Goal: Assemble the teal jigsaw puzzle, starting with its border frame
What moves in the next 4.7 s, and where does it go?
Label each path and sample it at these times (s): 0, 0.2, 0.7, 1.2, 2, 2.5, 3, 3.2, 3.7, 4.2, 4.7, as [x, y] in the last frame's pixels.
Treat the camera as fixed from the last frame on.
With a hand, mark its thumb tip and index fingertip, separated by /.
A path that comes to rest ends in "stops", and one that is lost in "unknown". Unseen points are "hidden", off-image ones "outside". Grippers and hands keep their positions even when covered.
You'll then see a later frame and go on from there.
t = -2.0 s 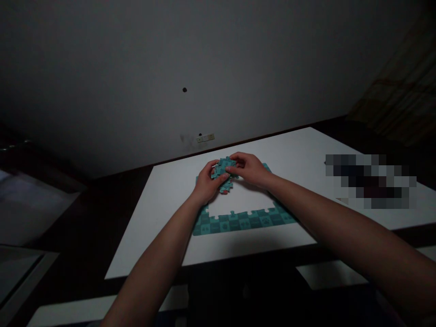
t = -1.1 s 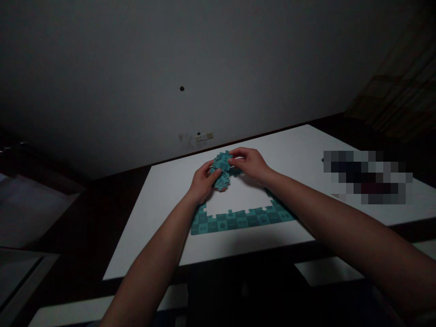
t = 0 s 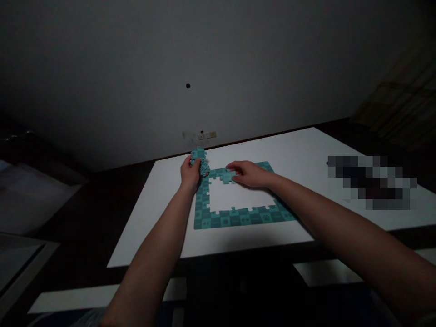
right hand: [232, 178]/[225, 169] [230, 181]/[225, 175] [232, 183]/[228, 176] [230, 183]/[227, 174] [228, 184]/[231, 180] [228, 184]/[230, 180] [224, 185]/[231, 180] [224, 184]/[231, 180] [225, 185]/[229, 179] [226, 184]/[228, 176] [224, 184]/[227, 177]

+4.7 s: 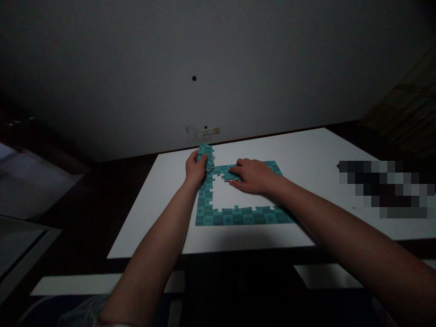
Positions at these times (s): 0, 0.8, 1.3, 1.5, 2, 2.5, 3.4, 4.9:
teal puzzle piece: [231, 176] [233, 196] [232, 198] [232, 200] [232, 200] [234, 197] [226, 193] [263, 148]
right hand: [229, 181]/[231, 174] [240, 201]/[229, 198] [234, 201]/[229, 196] [235, 202]/[229, 197] [235, 202]/[229, 197] [235, 199]/[236, 190] [228, 193]/[223, 187] [264, 140]/[261, 138]

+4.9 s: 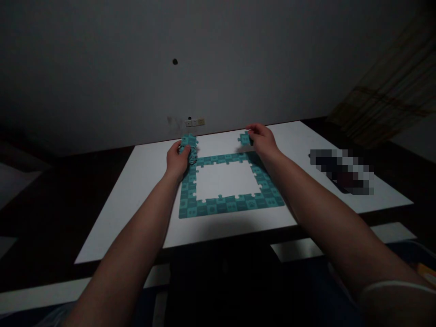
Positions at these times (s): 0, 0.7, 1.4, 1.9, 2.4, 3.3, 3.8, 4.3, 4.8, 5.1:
teal puzzle piece: [245, 139] [251, 140] [247, 144] [247, 145] [247, 144] [246, 144] [243, 166] [246, 175] stops
right hand: [246, 131]/[243, 129] [257, 138]/[255, 132] [249, 143]/[249, 139] [245, 148]/[248, 141] [244, 149]/[247, 139] [243, 148]/[246, 140] [242, 165]/[239, 158] [243, 175]/[242, 170] [242, 175]/[238, 167] [244, 177]/[239, 169]

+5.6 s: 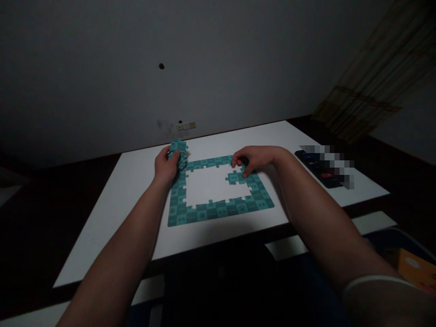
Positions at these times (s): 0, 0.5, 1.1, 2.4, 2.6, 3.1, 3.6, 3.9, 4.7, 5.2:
teal puzzle piece: [236, 178] [236, 179] [233, 178] [254, 150] stops
right hand: [245, 179]/[235, 169] [235, 177]/[235, 172] [241, 186]/[231, 173] [250, 194]/[250, 188] [252, 190]/[255, 187] [249, 201]/[246, 184] [254, 210]/[250, 190] [255, 219]/[244, 201] [252, 217]/[244, 200] [231, 213]/[222, 200]

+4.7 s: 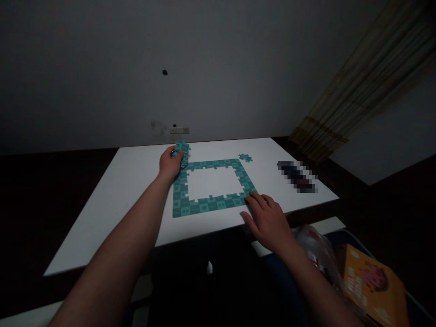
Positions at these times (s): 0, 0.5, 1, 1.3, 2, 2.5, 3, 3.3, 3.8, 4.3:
stack of teal puzzle pieces: [183, 153] [183, 154] [183, 155] [187, 153] [202, 165] [182, 155] stops
teal puzzle piece: hidden hidden hidden hidden [212, 155] [221, 148] [210, 164] [206, 172] stops
left hand: [183, 152]/[181, 148] [183, 152]/[182, 148] [183, 152]/[182, 149] [187, 152]/[186, 146] [206, 161]/[203, 159] [185, 149]/[180, 149] stops
right hand: [244, 212]/[238, 198] [227, 207]/[220, 196] unknown

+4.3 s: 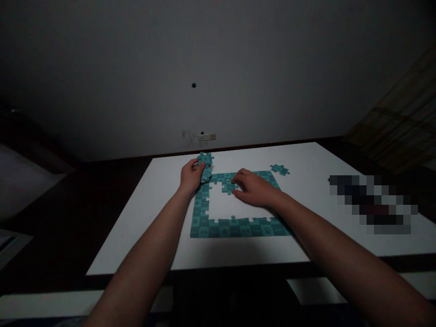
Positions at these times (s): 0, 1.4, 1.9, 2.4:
teal puzzle piece: [228, 186] [231, 201] [245, 209] [248, 210]
right hand: [234, 191]/[232, 187] [230, 203]/[224, 196] [247, 210]/[239, 205] [249, 211]/[243, 205]

